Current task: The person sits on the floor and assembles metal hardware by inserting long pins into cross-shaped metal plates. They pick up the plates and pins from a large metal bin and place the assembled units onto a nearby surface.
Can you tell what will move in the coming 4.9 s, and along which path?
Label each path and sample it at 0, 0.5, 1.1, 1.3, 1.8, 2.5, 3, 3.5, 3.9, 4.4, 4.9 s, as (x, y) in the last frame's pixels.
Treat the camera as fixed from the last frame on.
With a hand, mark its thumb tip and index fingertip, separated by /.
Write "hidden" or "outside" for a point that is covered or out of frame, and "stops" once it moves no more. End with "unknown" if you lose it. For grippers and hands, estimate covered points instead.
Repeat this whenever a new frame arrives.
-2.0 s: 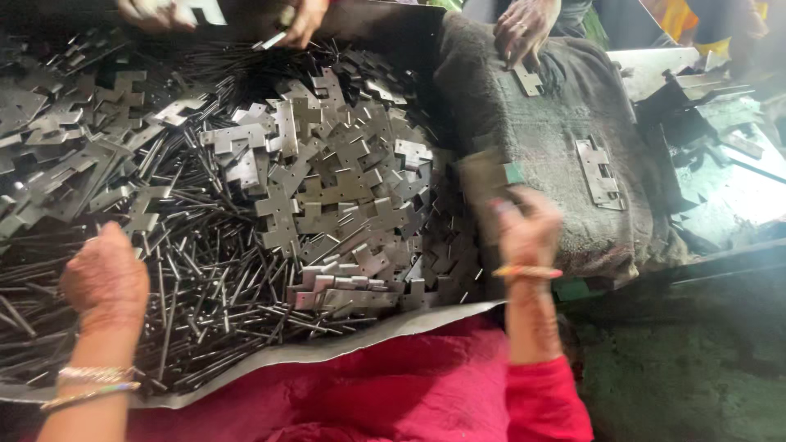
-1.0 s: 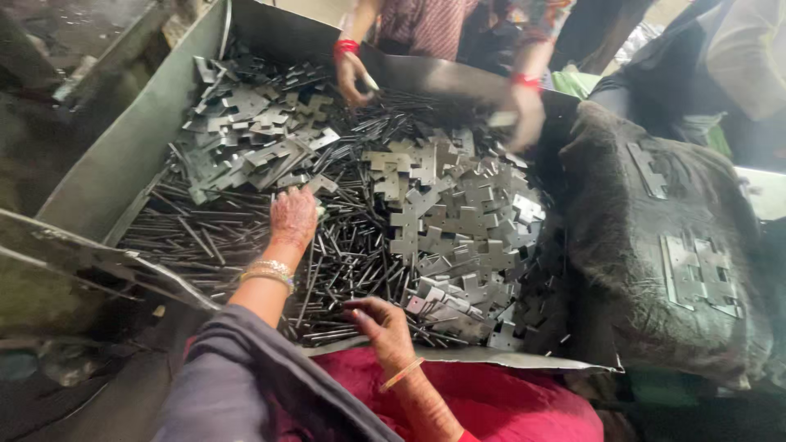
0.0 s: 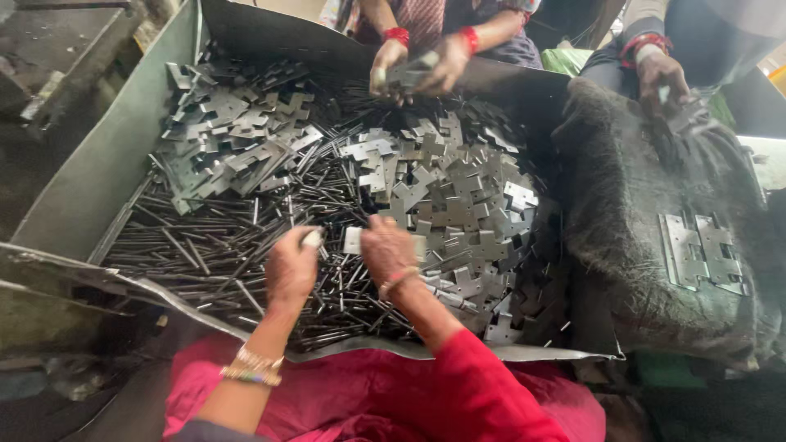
notched metal hinge plate: (383, 243) (484, 269) (371, 289) (360, 280) (439, 260) (679, 230) (679, 230) (679, 230) (679, 230) (679, 230) hidden
notched metal hinge plate: hidden (391, 221) (349, 313) (355, 293) (425, 270) (675, 232) (675, 232) (675, 232) (675, 232) (675, 232) hidden
notched metal hinge plate: hidden hidden hidden hidden hidden hidden (306, 246) (407, 218) (421, 243) (477, 299) (422, 309)
left hand: (314, 236)/(316, 230) (382, 214)/(374, 212) (348, 281)/(323, 259) (351, 293)/(356, 275) (258, 158)/(250, 136) (299, 238)/(302, 228) (276, 262)/(290, 241) (328, 245)/(314, 217) (363, 235)/(356, 230) (392, 218)/(375, 218) (424, 274)/(423, 266)
right hand: (377, 239)/(377, 242) (495, 252)/(481, 249) (374, 264)/(360, 259) (395, 249)/(389, 239) (447, 285)/(447, 274) (592, 240)/(607, 227) (364, 293)/(346, 275) (413, 222)/(409, 221) (425, 239)/(424, 235) (483, 281)/(467, 270) (442, 285)/(408, 279)

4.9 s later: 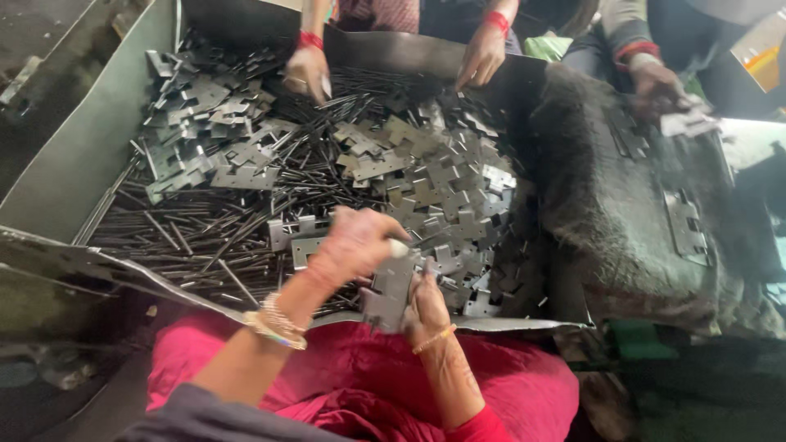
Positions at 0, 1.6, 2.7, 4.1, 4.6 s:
notched metal hinge plate: (405, 287) (392, 271) (498, 209) (424, 270) (622, 212)
notched metal hinge plate: (309, 252) (309, 252) (309, 252) (329, 244) (331, 224)
left hand: (405, 249)/(404, 242) (374, 267)/(378, 248) (401, 210)/(404, 199) (325, 261)/(330, 242) (314, 235)/(308, 217)
right hand: (424, 264)/(392, 259) (467, 255)/(441, 258) (486, 216)/(475, 211) (435, 293)/(438, 280) (613, 223)/(632, 220)

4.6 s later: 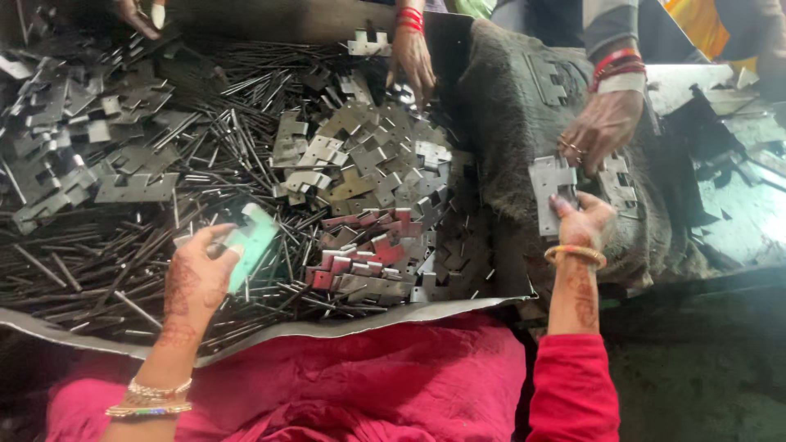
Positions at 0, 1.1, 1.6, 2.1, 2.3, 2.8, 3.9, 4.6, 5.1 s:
notched metal hinge plate: (249, 243) (344, 243) (304, 224) (435, 208) (375, 264) (322, 281) (327, 287) (249, 224) (401, 286)
long metal pin: hidden hidden hidden (413, 213) (354, 282) (307, 276) hidden hidden hidden
left hand: (238, 252)/(229, 232) (193, 283)/(196, 267) (252, 221)/(256, 210) (324, 187)/(308, 177) (282, 189)/(277, 185) (304, 306)/(299, 287) (309, 304)/(306, 297) (171, 198)/(157, 182) (302, 189)/(294, 184)
right hand: (548, 199)/(566, 194) (359, 223)/(358, 199) (313, 225)/(313, 226) (426, 200)/(411, 197) (367, 241)/(348, 238) (318, 268)/(313, 255) (357, 248)/(342, 254) (259, 219)/(255, 217) (407, 264)/(390, 257)

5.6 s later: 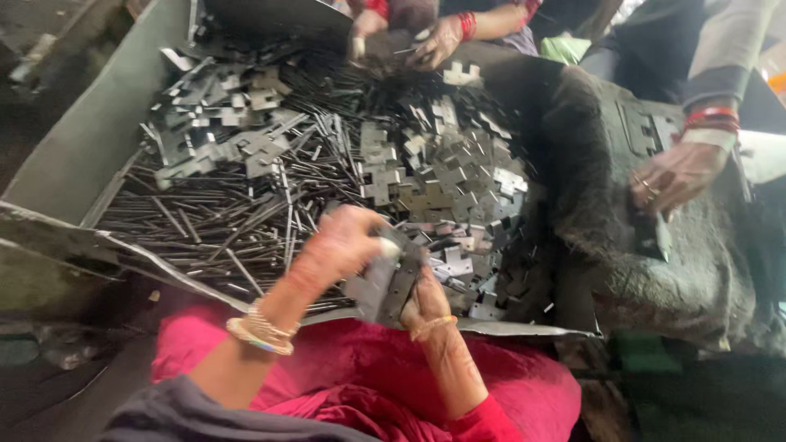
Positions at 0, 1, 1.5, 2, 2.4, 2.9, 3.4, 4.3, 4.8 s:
notched metal hinge plate: (403, 282) (541, 193) (647, 199) stops
notched metal hinge plate: hidden hidden (316, 217) (386, 207) (367, 212) (467, 282) (405, 284) (414, 258) (391, 269)
notched metal hinge plate: hidden hidden hidden hidden (381, 173) (381, 162) (299, 210) (397, 279) (384, 277)
long metal pin: hidden hidden hidden hidden hidden (439, 294) (394, 281) hidden hidden
left hand: (386, 250)/(386, 242) (352, 219)/(347, 206) (324, 229)/(330, 221) (290, 253)/(301, 240) (337, 211)/(341, 204) (386, 197)/(383, 194) (299, 219)/(304, 211) (395, 267)/(380, 248) (297, 181)/(302, 177)
right hand: (421, 250)/(391, 246) (536, 241)/(533, 240) (590, 197)/(613, 199) (381, 218)/(374, 206) (378, 221)/(377, 219) (471, 267)/(457, 261) (401, 270)/(390, 260) (414, 253)/(401, 239) (393, 287)/(393, 277)

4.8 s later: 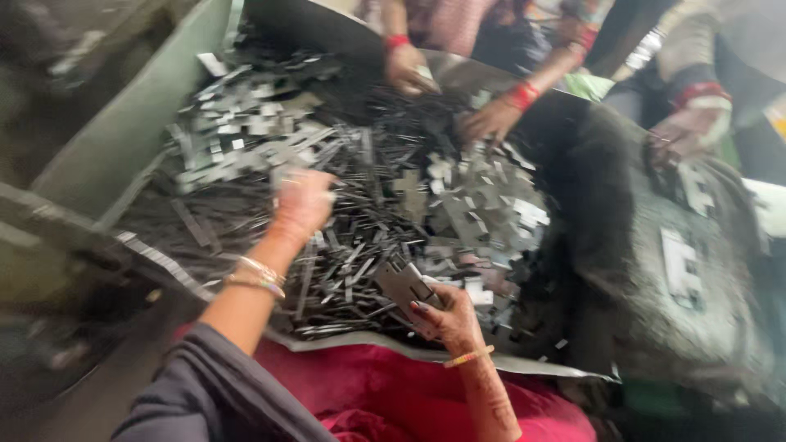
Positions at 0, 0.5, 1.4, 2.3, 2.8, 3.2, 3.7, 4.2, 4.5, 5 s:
notched metal hinge plate: (411, 289) (673, 263) (672, 253) hidden hidden hidden hidden hidden hidden hidden
notched metal hinge plate: (403, 296) (664, 264) (666, 256) hidden hidden hidden hidden hidden hidden hidden
notched metal hinge plate: (292, 176) (314, 161) (442, 208) (455, 327) (396, 304) (388, 295) (660, 253) (678, 265) stops
notched metal hinge plate: hidden hidden hidden hidden hidden hidden (306, 157) (428, 268) (357, 206) (489, 236)
left hand: (326, 189)/(331, 186) (293, 168)/(294, 149) (343, 274)/(337, 258) (390, 190)/(389, 178) (385, 307)/(366, 271) (379, 265)/(385, 266) (307, 188)/(301, 183) (391, 326)/(398, 310) (291, 271)/(291, 257) (438, 189)/(434, 179)
right hand: (410, 305)/(410, 296) (668, 261)/(685, 259) (430, 213)/(423, 204) (462, 302)/(455, 289) (403, 282)/(382, 273) (400, 298)/(408, 296) (658, 258)/(667, 261) (432, 253)/(416, 241) (352, 201)/(353, 205) (481, 253)/(494, 240)

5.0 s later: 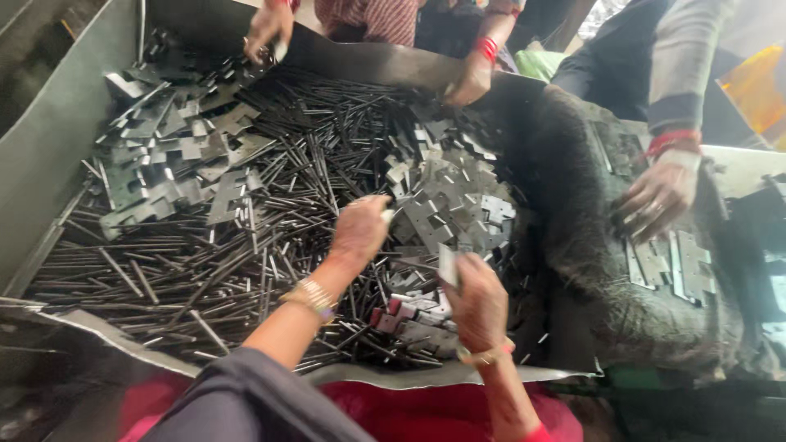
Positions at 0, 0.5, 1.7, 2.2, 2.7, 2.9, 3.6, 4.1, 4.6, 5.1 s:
notched metal hinge plate: (448, 266) (424, 374) (304, 390) (577, 243) (635, 304) stops
notched metal hinge plate: hidden hidden hidden (184, 218) (338, 374) (326, 285) (433, 344) (364, 352) (364, 343) (358, 377)
notched metal hinge plate: hidden hidden (348, 248) (348, 248) (348, 248) (348, 248) (356, 219) (240, 284) (195, 334) (195, 334)
long metal pin: hidden hidden hidden hidden hidden hidden (433, 367) (346, 369) hidden hidden
left hand: (393, 213)/(387, 202) (322, 251)/(311, 239) (327, 346)/(336, 333) (177, 245)/(173, 229) (335, 353)/(345, 336) (255, 315)/(253, 296) (358, 223)/(349, 215) (229, 260)/(222, 249) (343, 331)/(331, 301) (333, 395)/(336, 377)
right hand: (443, 283)/(455, 268) (435, 319)/(417, 313) (356, 350)/(356, 325) (580, 253)/(590, 247) (355, 393)/(335, 345) (342, 294)/(334, 284) (439, 314)/(418, 313) (367, 331)/(354, 323) (375, 310)/(350, 305) (363, 394)/(366, 369)

